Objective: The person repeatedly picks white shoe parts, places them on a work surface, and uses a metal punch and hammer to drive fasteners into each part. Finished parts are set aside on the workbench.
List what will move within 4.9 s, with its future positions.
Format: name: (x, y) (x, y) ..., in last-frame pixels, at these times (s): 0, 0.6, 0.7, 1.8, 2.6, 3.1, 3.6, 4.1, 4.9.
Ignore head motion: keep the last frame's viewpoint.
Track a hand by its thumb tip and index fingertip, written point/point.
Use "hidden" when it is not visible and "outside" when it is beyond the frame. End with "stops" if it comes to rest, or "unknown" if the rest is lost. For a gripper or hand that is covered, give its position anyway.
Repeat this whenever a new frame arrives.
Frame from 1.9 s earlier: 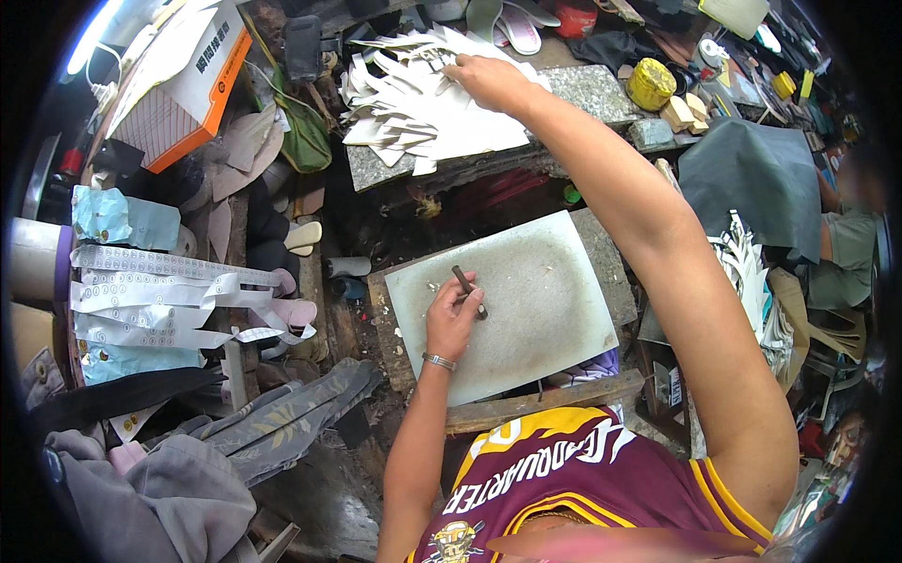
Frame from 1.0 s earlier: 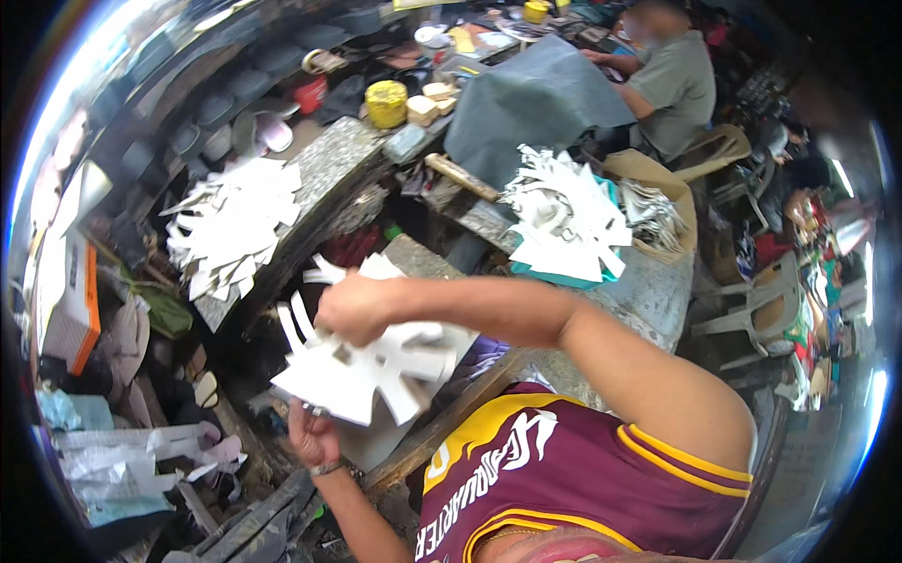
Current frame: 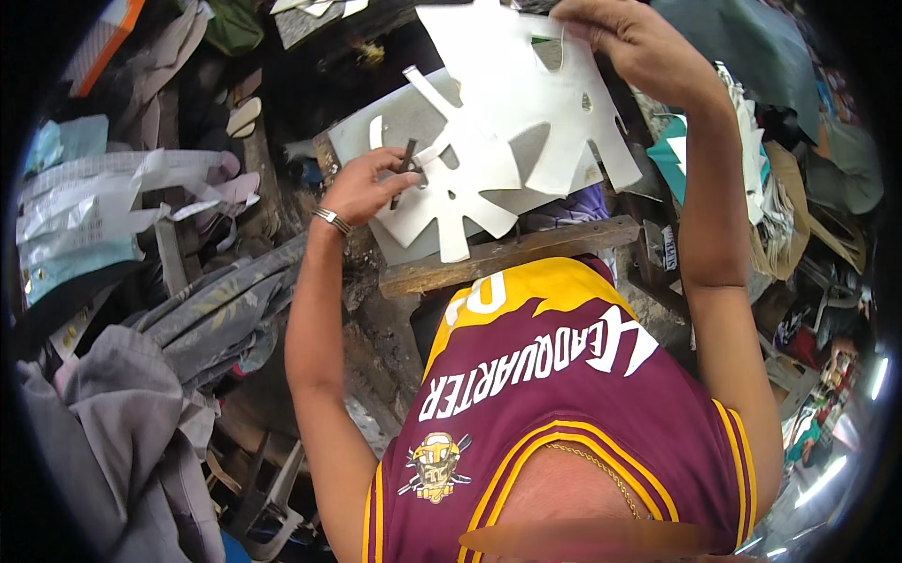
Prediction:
metal punch: (404, 169) (364, 142) (366, 141) (346, 150) (447, 96) (499, 89) (493, 93) (500, 96) (514, 106)
long wooden beating stick: (507, 255) (507, 255) (507, 255) (498, 259) (644, 141) (660, 131) (642, 128) (635, 131) (602, 135)
white sandal upper with buckle: (528, 84) (498, 110) (500, 109) (520, 123) stops
white sandal upper with buckle: (448, 183) (386, 175) (388, 174) (394, 169) stops
left hand: (416, 176)/(403, 176) (364, 158)/(350, 156) (366, 159)/(351, 156) (348, 148)/(356, 140) (459, 101)/(459, 91) (511, 100)/(508, 86) (505, 105)/(503, 90) (510, 110)/(511, 96) (521, 116)/(520, 105)
right hand: (570, 36)/(555, 28) (533, 157)/(524, 134) (542, 163)/(536, 141) (541, 263)/(530, 230) (648, 183)/(631, 148) (642, 198)/(638, 146) (630, 201)/(628, 166) (623, 208)/(619, 153) (604, 201)/(623, 133)

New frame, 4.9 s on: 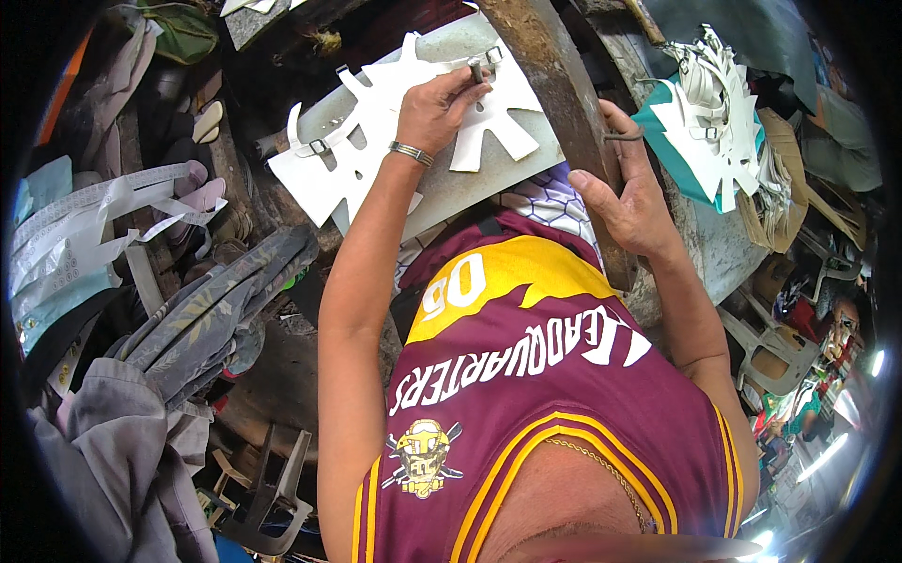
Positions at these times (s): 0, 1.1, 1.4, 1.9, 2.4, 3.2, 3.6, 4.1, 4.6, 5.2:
metal punch: (478, 79) (438, 55) (444, 73) (448, 74) (455, 76) (456, 75) (354, 130) (381, 112) (300, 153) (343, 132)
long wooden beating stick: (567, 106) (637, 97) (603, 107) (578, 100) (558, 93) (561, 69) (611, 100) (572, 88) (511, 96) (497, 95)
left hand: (486, 89)/(485, 78) (456, 61)/(452, 61) (455, 83)/(453, 73) (459, 88)/(458, 78) (465, 91)/(460, 82) (465, 89)/(451, 85) (373, 124)/(377, 122) (389, 117)/(389, 115) (311, 151)/(315, 144) (354, 141)/(353, 126)
right hand: (576, 177)/(595, 101) (617, 152)/(656, 72) (595, 172)/(627, 93) (577, 174)/(609, 91) (566, 176)/(593, 90) (566, 148)/(582, 61) (597, 151)/(615, 104) (568, 163)/(583, 118) (529, 173)/(539, 121) (519, 184)/(529, 119)

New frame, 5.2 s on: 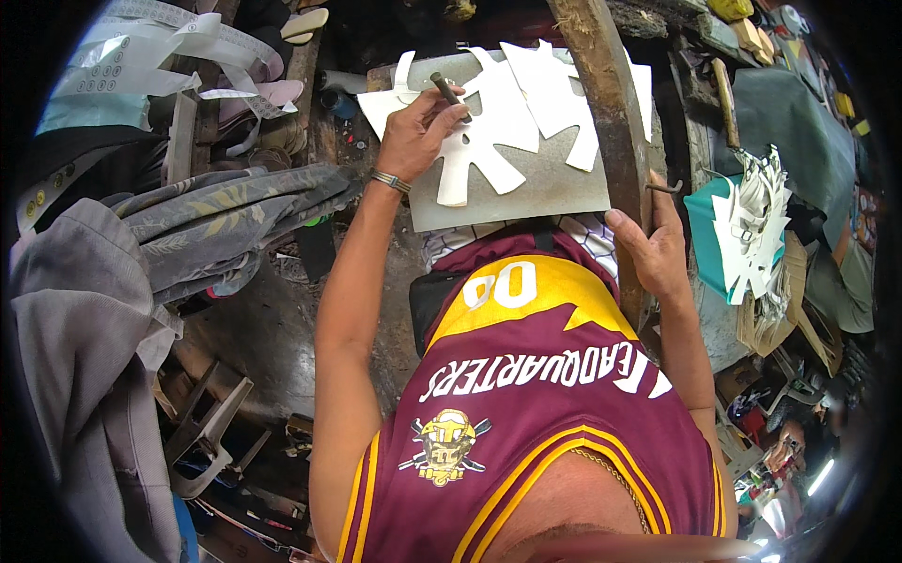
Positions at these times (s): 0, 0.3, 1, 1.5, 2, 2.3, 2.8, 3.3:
long wooden beating stick: (619, 134) (611, 132) (602, 137) (594, 133) (584, 133) (577, 135) (575, 130) (611, 127)
right hand: (609, 215)/(631, 165) (605, 218)/(626, 165) (597, 219)/(616, 165) (593, 224)/(611, 164) (584, 226)/(605, 164) (581, 228)/(602, 166) (581, 227)/(605, 155) (600, 210)/(638, 125)

